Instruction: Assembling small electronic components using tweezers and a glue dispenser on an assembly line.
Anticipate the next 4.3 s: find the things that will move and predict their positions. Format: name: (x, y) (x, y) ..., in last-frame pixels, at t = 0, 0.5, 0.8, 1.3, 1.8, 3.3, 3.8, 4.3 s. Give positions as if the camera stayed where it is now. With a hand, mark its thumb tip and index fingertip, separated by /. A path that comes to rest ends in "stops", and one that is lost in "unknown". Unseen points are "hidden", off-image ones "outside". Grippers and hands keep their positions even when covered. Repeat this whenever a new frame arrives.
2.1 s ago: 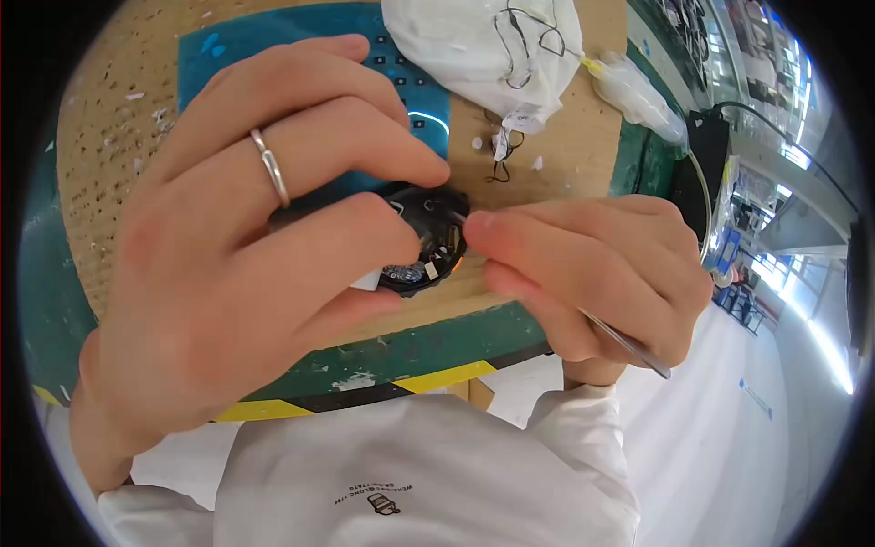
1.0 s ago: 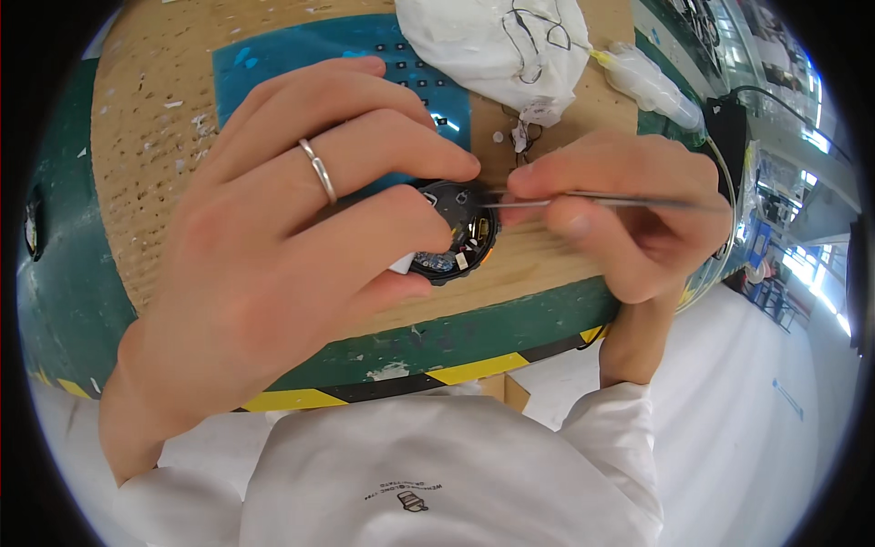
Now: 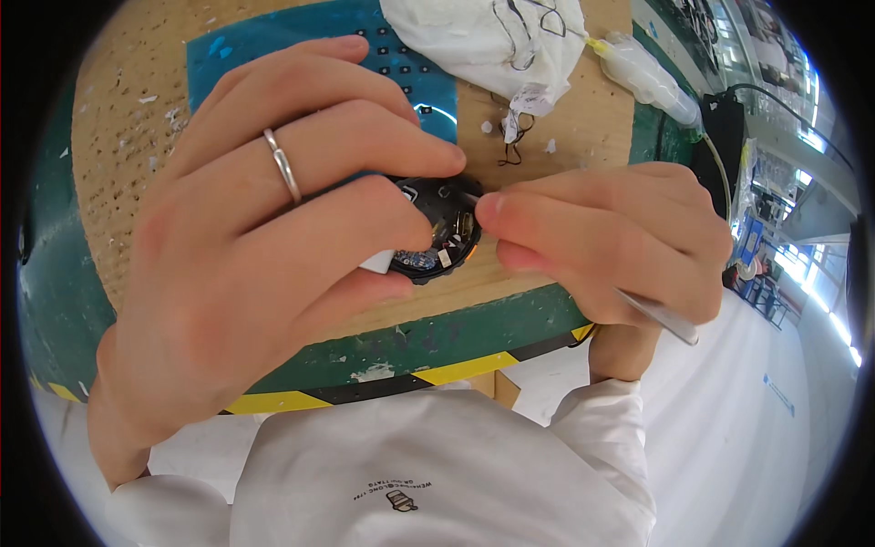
metal tweezers: (615, 290) (609, 257) (600, 271) (613, 259) (612, 270) (602, 267) (601, 226) (617, 234)
left hand: (413, 286)/(407, 236) (386, 303)/(387, 245) (383, 296)/(378, 237) (374, 275)/(386, 230) (360, 292)/(362, 230) (389, 303)/(385, 235) (396, 298)/(388, 228) (378, 294)/(380, 223)
right hand: (503, 253)/(508, 214) (517, 226)/(522, 207) (496, 245)/(501, 212) (519, 238)/(521, 215) (520, 253)/(523, 230) (501, 239)/(509, 206) (516, 211)/(518, 184) (523, 210)/(522, 180)

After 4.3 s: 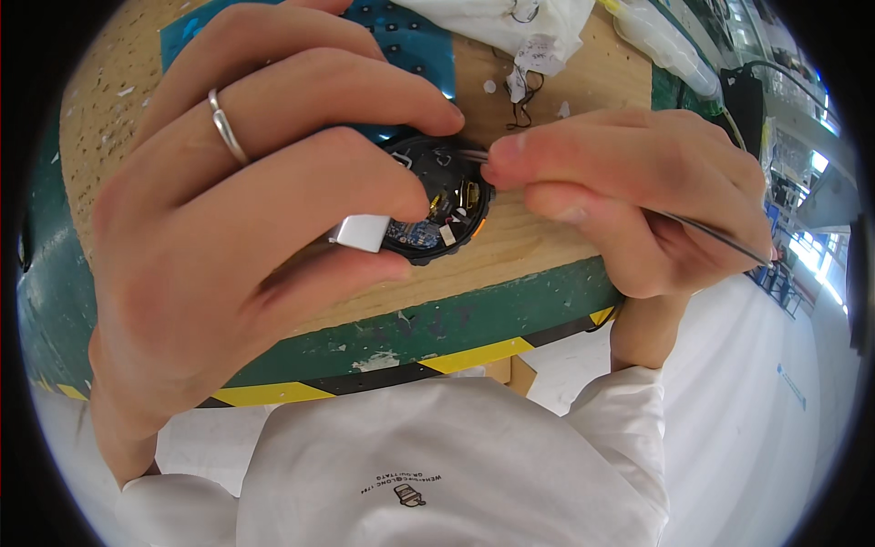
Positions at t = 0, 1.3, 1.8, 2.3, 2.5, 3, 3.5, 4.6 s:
round black watch casing: (431, 198) (425, 200) (427, 205) (427, 224) (427, 232) (436, 239) (424, 235) (441, 187)
metal tweezers: (640, 208) (608, 224) (479, 198) (497, 227) (486, 234) (484, 239) (496, 249) (611, 313)
right hand: (533, 184)/(531, 150) (517, 209)/(532, 158) (516, 255)/(512, 208) (513, 256)/(513, 231) (509, 259)/(507, 235) (511, 261)/(498, 237) (511, 276)/(508, 253) (548, 339)/(581, 308)

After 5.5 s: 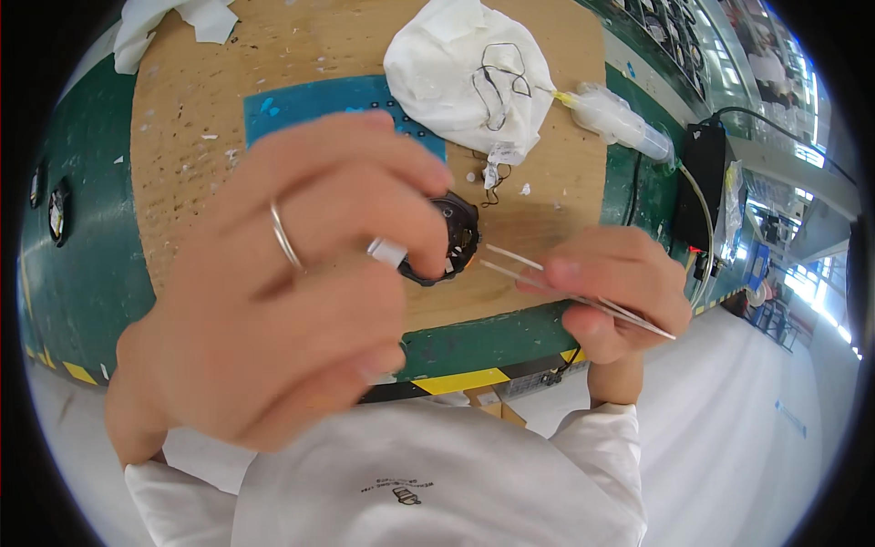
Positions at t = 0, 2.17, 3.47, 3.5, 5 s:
round black watch casing: (440, 239) hidden (465, 236) stops
right hand: (538, 320)/(549, 275) (573, 284)/(506, 197) (571, 288)/(509, 203) (570, 288)/(509, 201) (572, 296)/(507, 199)

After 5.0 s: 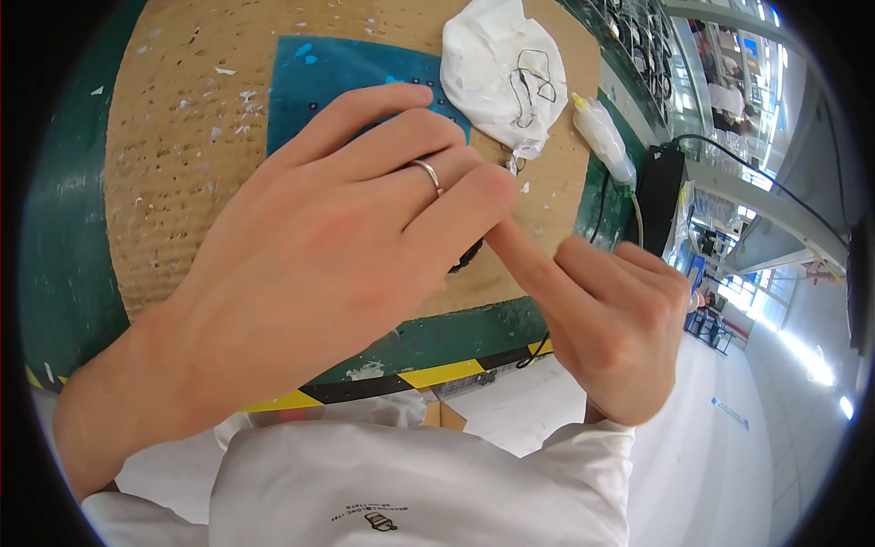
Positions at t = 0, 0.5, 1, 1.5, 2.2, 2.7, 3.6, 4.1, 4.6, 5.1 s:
round black watch casing: (463, 253) (464, 256) (464, 258) (463, 260) (461, 258) (464, 259) (502, 340) (477, 309) (451, 268) (451, 268)
metal tweezers: hidden hidden hidden (539, 279) (547, 279) (553, 275) (668, 149) (535, 187) (483, 265) (626, 238)
right hand: (553, 303)/(504, 217) (548, 304)/(502, 214) (545, 297)/(497, 216) (551, 282)/(504, 222) (560, 269)/(511, 225) (557, 285)/(509, 227) (679, 206)/(635, 139) (543, 213)/(526, 206) (486, 285)/(492, 276) (624, 270)/(614, 236)

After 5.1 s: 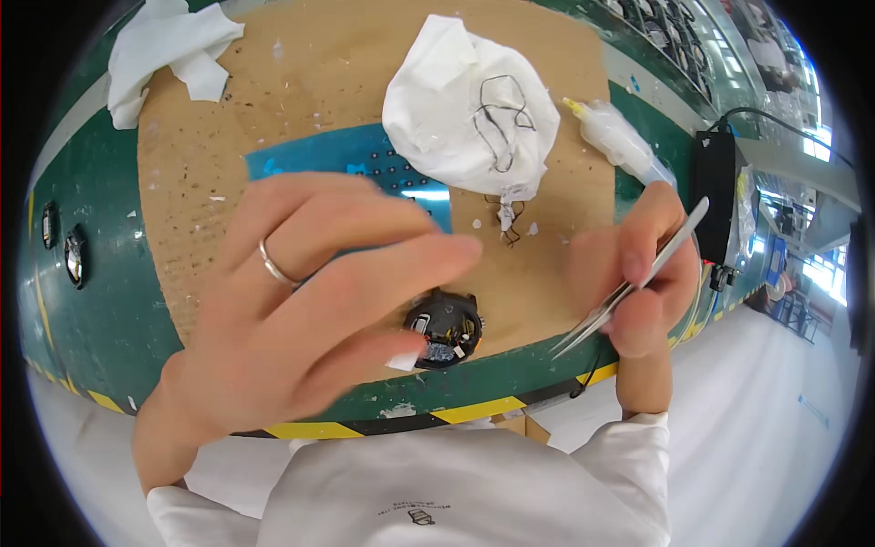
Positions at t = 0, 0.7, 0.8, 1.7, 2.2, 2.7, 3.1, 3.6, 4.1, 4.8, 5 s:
metal tweezers: (633, 280) (610, 355) (615, 358) (618, 353) (620, 353) (594, 383) (551, 437) (519, 444) (527, 450) (584, 376) (577, 400)
left hand: (412, 358)/(396, 275) (442, 368)/(462, 265) (435, 374)/(458, 269) (440, 370)/(453, 284) (443, 369)/(455, 283) (448, 369)/(461, 283) (455, 368)/(459, 290) (450, 368)/(458, 283) (452, 371)/(462, 291) stops
right hand: (625, 323)/(622, 276) (485, 364)/(496, 325) (485, 365)/(498, 326) (481, 357)/(498, 332) (480, 358)/(500, 331) (470, 338)/(499, 324) (461, 364)/(483, 349) (454, 369)/(478, 347) (468, 376)/(483, 360) (461, 354)/(484, 330) (456, 349)/(484, 328)

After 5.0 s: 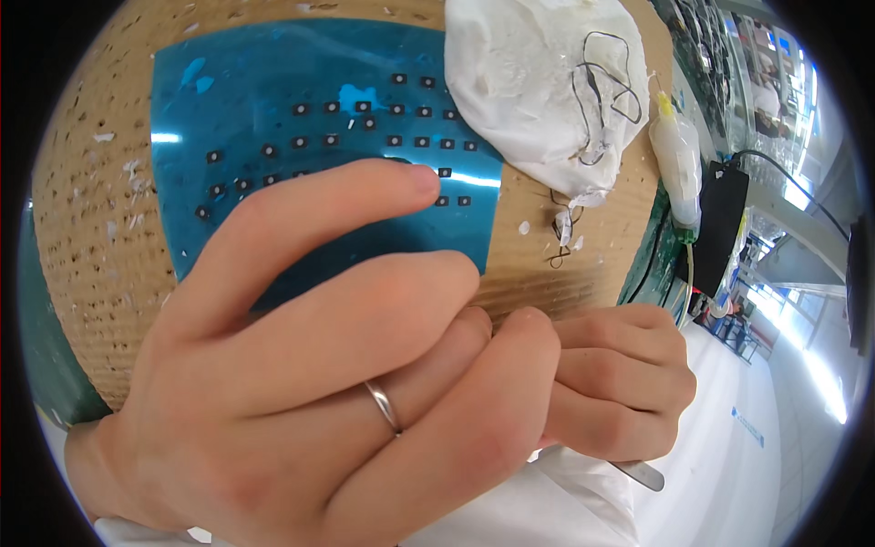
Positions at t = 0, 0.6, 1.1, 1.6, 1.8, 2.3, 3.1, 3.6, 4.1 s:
round black watch casing: hidden hidden hidden hidden hidden hidden hidden (491, 402) (457, 336)
metal tweezers: (634, 472) (622, 468) (633, 471) (630, 485) (631, 487) (646, 452) outside (653, 338) (518, 407)
left hand: (456, 413)/(506, 327) (464, 406)/(510, 317) (444, 377)/(489, 291) (452, 369)/(489, 281) (455, 372)/(498, 284) (450, 410)/(496, 320) outside (449, 444)/(537, 418) (427, 366)/(527, 271)
right hand: (473, 399)/(513, 374) (469, 395)/(510, 380) (473, 397)/(509, 378) (474, 399)/(513, 381) (471, 398)/(514, 377) (486, 424)/(527, 379) outside (606, 393)/(586, 346) (493, 356)/(485, 329)

